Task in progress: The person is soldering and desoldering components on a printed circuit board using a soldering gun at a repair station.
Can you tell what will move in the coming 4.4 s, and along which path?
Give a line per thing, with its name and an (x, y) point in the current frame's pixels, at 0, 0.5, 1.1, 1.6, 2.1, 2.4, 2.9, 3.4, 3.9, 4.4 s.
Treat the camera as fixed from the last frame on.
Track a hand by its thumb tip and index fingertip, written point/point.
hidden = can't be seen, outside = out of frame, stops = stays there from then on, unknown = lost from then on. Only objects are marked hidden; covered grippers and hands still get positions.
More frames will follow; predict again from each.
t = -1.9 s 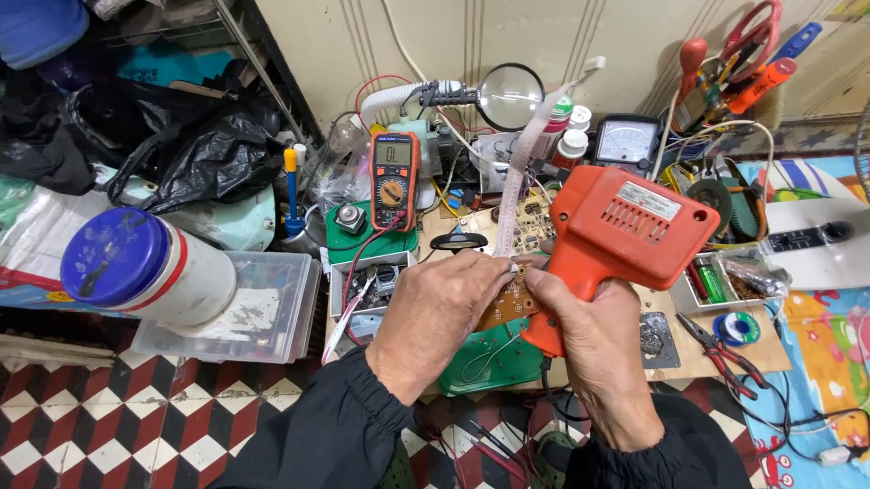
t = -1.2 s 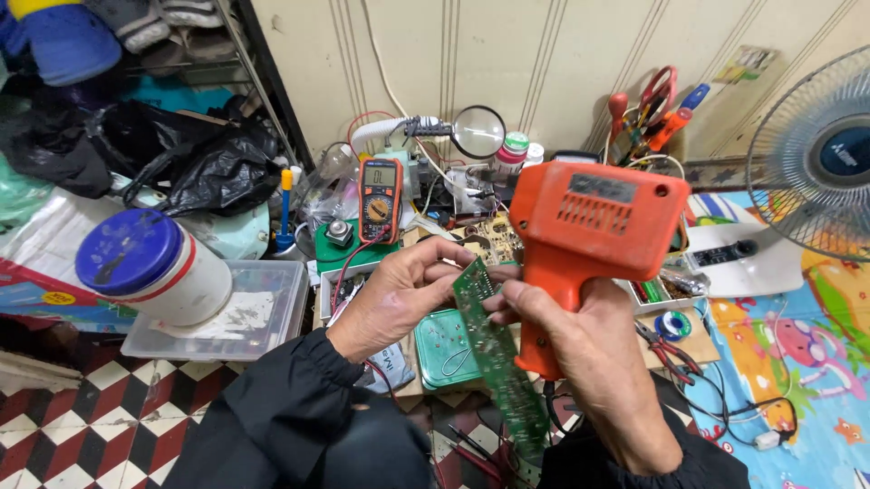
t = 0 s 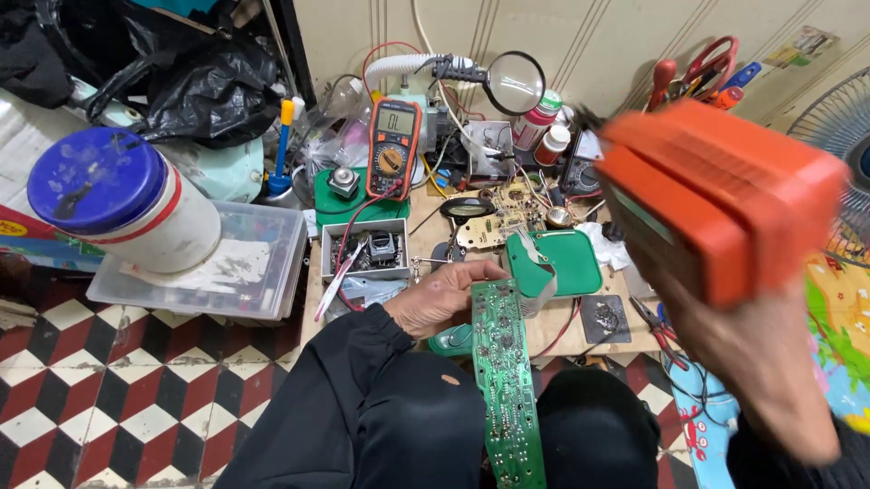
orange soldering gun: (714, 204) (689, 398) (669, 390) (670, 401) (665, 389) (662, 385) (657, 382) (655, 389) (656, 390) (645, 393)
left hand: (498, 296)/(511, 284) (504, 299)/(517, 288) (512, 296)/(524, 288) stops
right hand: (634, 248)/(662, 147) (604, 423)/(604, 423) (591, 411)/(606, 412) (593, 421)/(602, 423) (591, 409)/(598, 416) (589, 407)/(597, 420) (585, 405)/(597, 410) (584, 411)/(596, 415) (583, 412)/(599, 408) (581, 419)/(619, 377)

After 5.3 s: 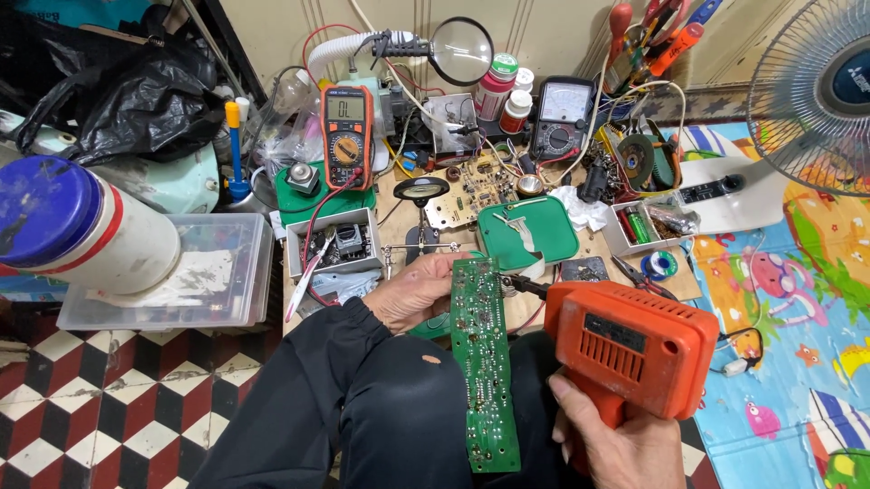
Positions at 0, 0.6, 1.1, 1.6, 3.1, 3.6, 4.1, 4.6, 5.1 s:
orange soldering gun: (628, 350) (627, 347) (636, 355) (631, 359) (621, 360) (642, 366) (640, 377) stops
left hand: (478, 279)/(499, 265) (484, 278)/(501, 267) (482, 277)/(502, 272) (486, 278)/(502, 267) (481, 276)/(501, 270) (486, 275)/(498, 277) (480, 285)/(498, 279) (470, 271)/(490, 240) (477, 275)/(498, 246)
right hand: (556, 378)/(571, 374) (556, 379)/(569, 380) (559, 384)/(573, 381) (562, 388)/(613, 332) (554, 391)/(615, 320) (560, 389)/(605, 334) (565, 394)/(594, 364) (567, 394)/(595, 366) (567, 394)/(596, 370)

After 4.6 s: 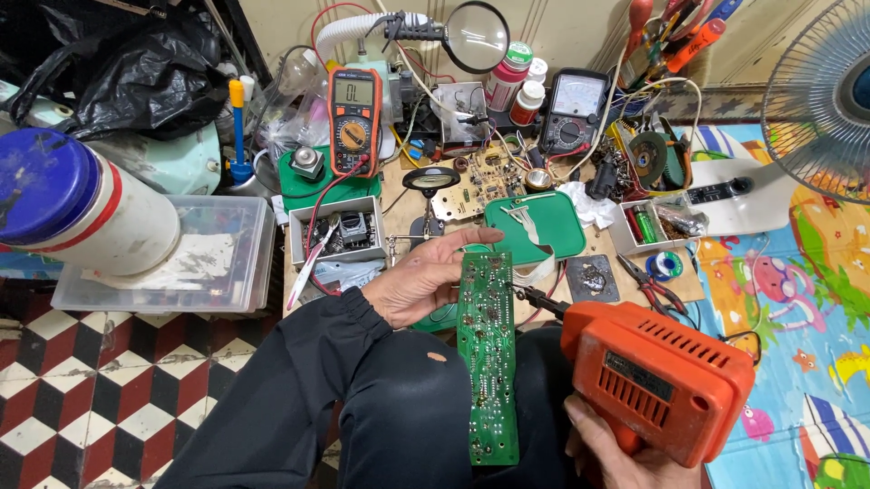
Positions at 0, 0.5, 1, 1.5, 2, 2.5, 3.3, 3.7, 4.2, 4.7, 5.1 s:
left hand: (481, 267)/(501, 236) (488, 272)/(510, 242) (490, 272)/(512, 241) (490, 270)/(512, 244) (495, 273)/(507, 234) (483, 269)/(507, 239) (485, 274)/(503, 251) (482, 278)/(494, 280) (478, 277)/(490, 279) (477, 280)/(498, 266) (477, 279)/(488, 279)
right hand: (575, 396)/(604, 368) (574, 395)/(604, 372) (572, 395)/(597, 380) (573, 395)/(596, 375) (571, 408)/(627, 339) (572, 396)/(603, 374) (566, 407)/(620, 342) (570, 397)/(598, 383) (571, 394)/(597, 375) (568, 392)/(582, 389) (568, 393)/(581, 391)

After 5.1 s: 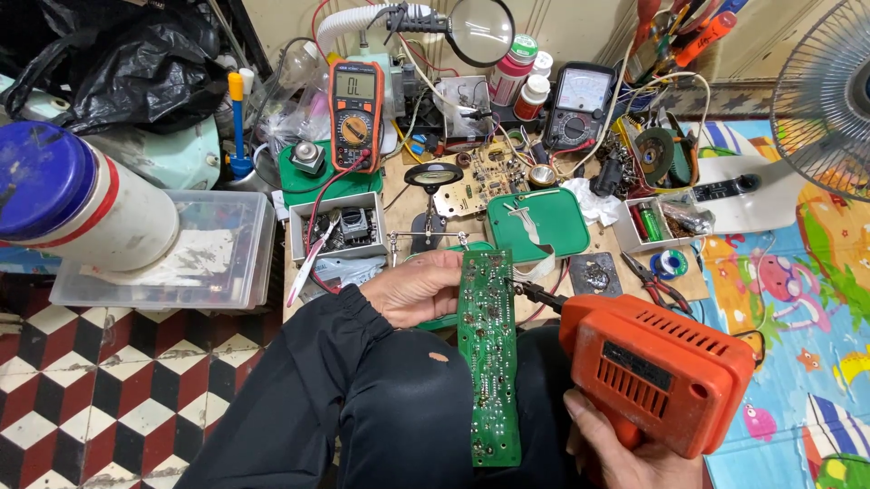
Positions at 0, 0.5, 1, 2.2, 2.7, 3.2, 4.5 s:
orange soldering gun: (652, 372) (651, 372) (650, 371) (689, 379) (698, 376) (699, 377) (682, 370)
left hand: (482, 276)/(493, 276) (485, 278)/(499, 278) (487, 273)/(497, 282) (418, 274)/(415, 279) (408, 256)/(407, 267) (447, 302)/(474, 284) (454, 289)/(478, 284)
right hand: (573, 392)/(587, 390) (574, 390)/(597, 377) (573, 395)/(637, 337) (586, 391)/(589, 417) (590, 393)/(592, 406) (587, 391)/(585, 408) (580, 382)/(584, 383)

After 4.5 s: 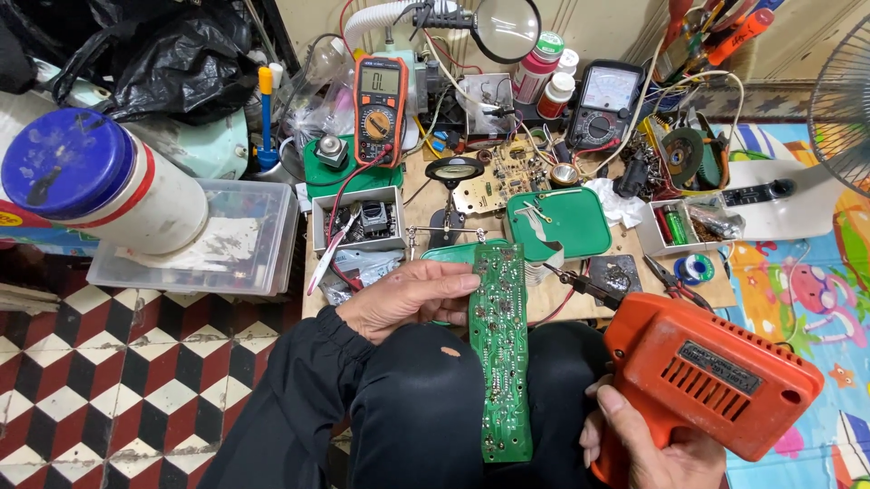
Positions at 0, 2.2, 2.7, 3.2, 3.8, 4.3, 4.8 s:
orange soldering gun: (707, 375) hidden hidden (737, 376) (728, 244) (750, 245) (750, 251)
long green and brown circuit board with ribbon cable: (502, 352) (464, 243) (472, 248) (465, 248) (512, 260) (537, 258) (548, 262)
left hand: (473, 283)/(497, 280) (531, 272)/(497, 197) (527, 286)/(514, 198) (521, 273)/(516, 201) (572, 291)/(579, 218) (604, 288)/(613, 215) (618, 283)/(626, 221)

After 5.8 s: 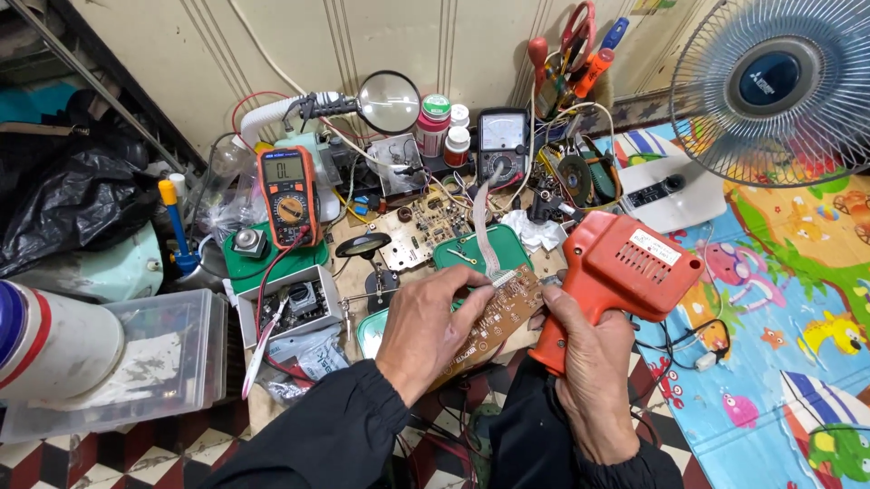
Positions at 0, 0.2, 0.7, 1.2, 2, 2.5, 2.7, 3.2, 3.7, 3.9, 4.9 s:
orange soldering gun: (624, 274) (620, 276) (614, 277) (571, 285) (637, 408) (609, 392) (607, 398) (619, 397) (598, 410) (589, 403) (579, 387)
long green and brown circuit board with ribbon cable: (462, 346) (461, 347) (462, 350) (470, 373) (429, 401) (432, 404) (439, 410) stops
left hand: (489, 293)/(486, 288) (490, 297)/(488, 278) (487, 301)/(485, 283) (474, 325)/(485, 304) (409, 326)/(435, 304) (410, 329)/(429, 311) (422, 329)/(442, 318) (420, 333)/(444, 314) (431, 333)/(454, 315) stops
right hand: (551, 287)/(557, 286) (544, 292)/(545, 306) (535, 298)/(548, 302) (502, 321)/(518, 318) (549, 431)/(552, 427) (536, 427)/(545, 420) (534, 432)/(554, 408) (542, 434)/(565, 416) (532, 444)/(561, 418) (525, 443)/(537, 450) (519, 429)/(523, 444)

